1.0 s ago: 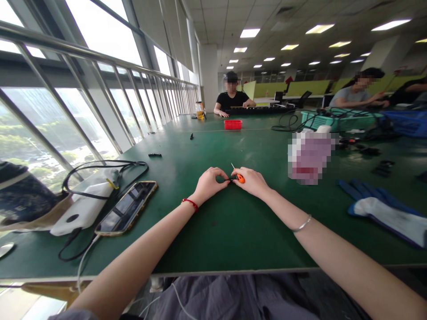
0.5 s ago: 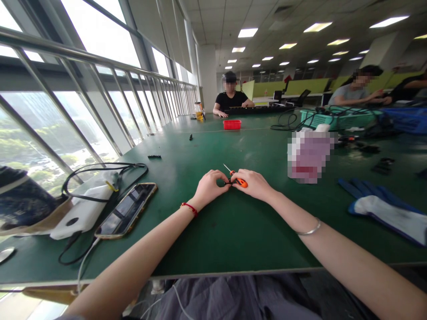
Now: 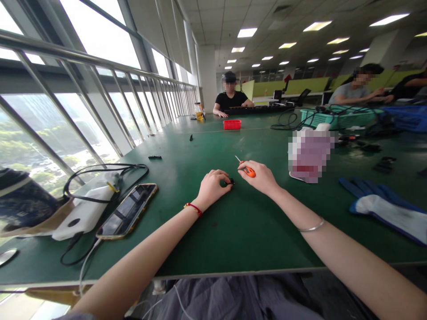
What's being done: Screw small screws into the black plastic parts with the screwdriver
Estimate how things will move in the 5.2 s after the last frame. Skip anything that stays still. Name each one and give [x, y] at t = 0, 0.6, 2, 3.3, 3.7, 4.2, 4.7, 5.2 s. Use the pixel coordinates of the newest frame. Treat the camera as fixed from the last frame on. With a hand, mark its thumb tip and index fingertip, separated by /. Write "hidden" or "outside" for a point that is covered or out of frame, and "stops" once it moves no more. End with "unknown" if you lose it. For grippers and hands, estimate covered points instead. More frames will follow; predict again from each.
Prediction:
small black plastic part: [230, 182] [172, 169] [170, 175] [170, 175] [172, 174] [227, 182] stops
left hand: [229, 186]/[229, 186] [174, 171]/[172, 171] [169, 174]/[166, 174] [168, 175]/[166, 174] [172, 174]/[171, 174] [226, 185]/[229, 183] [226, 185]/[229, 184] [230, 183]/[229, 185]
right hand: [240, 173]/[239, 173] [241, 176]/[240, 176] [239, 181]/[236, 180] [238, 181]/[235, 178] [241, 172]/[241, 168] [251, 159]/[256, 167] [238, 171]/[244, 175] [238, 173]/[242, 169]

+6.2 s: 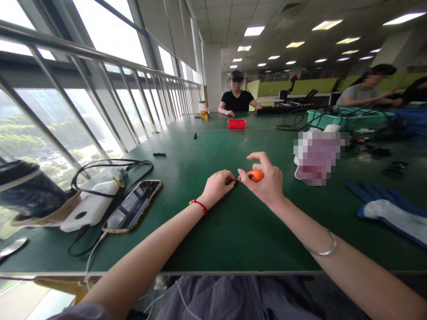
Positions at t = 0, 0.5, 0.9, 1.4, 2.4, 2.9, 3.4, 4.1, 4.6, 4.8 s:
orange-handled screwdriver: [252, 176] [253, 176] [253, 176] [248, 170] [253, 178] [249, 174] [250, 170] [258, 173] [256, 173] [253, 165]
right hand: [243, 172]/[248, 163] [243, 172]/[245, 167] [243, 173]/[246, 167] [243, 174]/[246, 161] [242, 175]/[244, 166] [241, 174]/[244, 163] [242, 173]/[248, 157] [249, 169]/[252, 176] [247, 169]/[251, 173] [247, 169]/[253, 160]

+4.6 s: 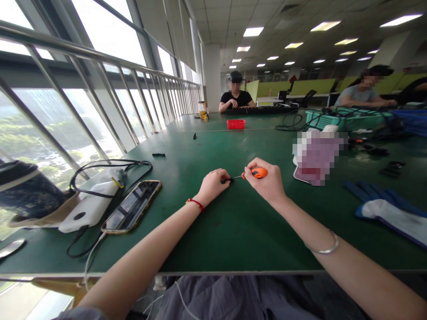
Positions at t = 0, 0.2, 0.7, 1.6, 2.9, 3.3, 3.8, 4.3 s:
orange-handled screwdriver: [255, 173] [252, 166] [254, 167] [256, 174] [254, 173] [251, 167] stops
right hand: [246, 170]/[250, 174] [246, 170]/[252, 160] [247, 169]/[252, 158] [244, 170]/[249, 162] [244, 169]/[246, 165] [246, 171]/[250, 160] [247, 170]/[252, 157] [246, 169]/[252, 156]

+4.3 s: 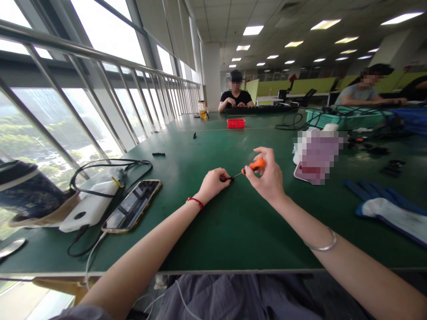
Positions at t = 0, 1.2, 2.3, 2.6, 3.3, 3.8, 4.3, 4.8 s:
orange-handled screwdriver: [254, 166] [251, 163] [250, 171] [246, 174] [242, 176] [248, 172] stops
small black plastic part: [228, 179] [227, 179] [219, 173] [228, 177] [232, 179] [228, 179] [170, 168] [169, 171]
left hand: [228, 182]/[229, 182] [228, 182]/[228, 181] [220, 176]/[220, 175] [228, 179]/[227, 178] [230, 177]/[229, 176] [228, 181]/[229, 180] [174, 168]/[172, 167] [167, 167]/[164, 166]
right hand: [247, 168]/[253, 155] [247, 169]/[252, 153] [244, 174]/[243, 173] [240, 180]/[240, 175] [238, 181]/[236, 178] [243, 174]/[241, 175] [244, 177]/[240, 177] [244, 178]/[240, 177]

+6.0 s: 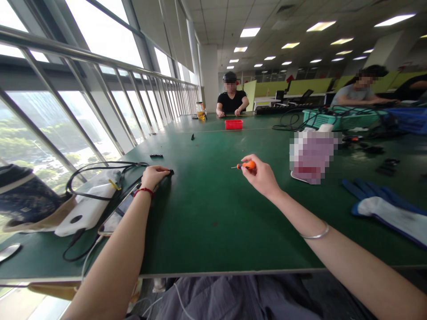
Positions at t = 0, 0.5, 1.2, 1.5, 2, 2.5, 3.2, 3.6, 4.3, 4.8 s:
orange-handled screwdriver: [246, 165] [258, 164] [252, 168] [252, 169] [252, 169] [252, 169] [253, 170] [254, 167] [253, 173] [252, 173]
small black plastic part: [170, 172] [224, 180] [226, 181] stops
left hand: [170, 172]/[168, 172] [225, 182]/[225, 181] [227, 184]/[229, 183] [227, 185]/[229, 183] [226, 184]/[229, 183] [226, 184]/[229, 183] [227, 185]/[230, 183] stops
right hand: [243, 169]/[241, 165] [254, 159]/[257, 164] [248, 165]/[252, 170] [247, 166]/[251, 171] [246, 167]/[250, 172] [247, 166]/[251, 172] [253, 162]/[252, 171] [255, 165]/[255, 161] [245, 168]/[247, 166] [242, 171]/[245, 167]

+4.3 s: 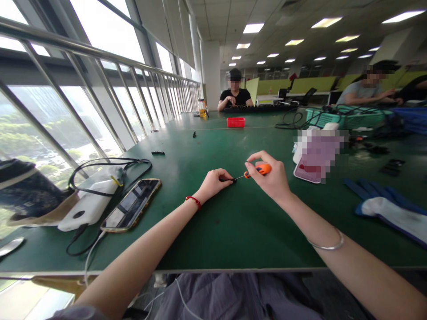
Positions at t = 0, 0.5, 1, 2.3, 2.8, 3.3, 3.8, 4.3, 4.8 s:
right hand: [248, 165]/[251, 164] [245, 169]/[248, 165] [247, 168]/[250, 160] [260, 163]/[259, 171] [251, 167]/[254, 165] [257, 168]/[259, 175] stops

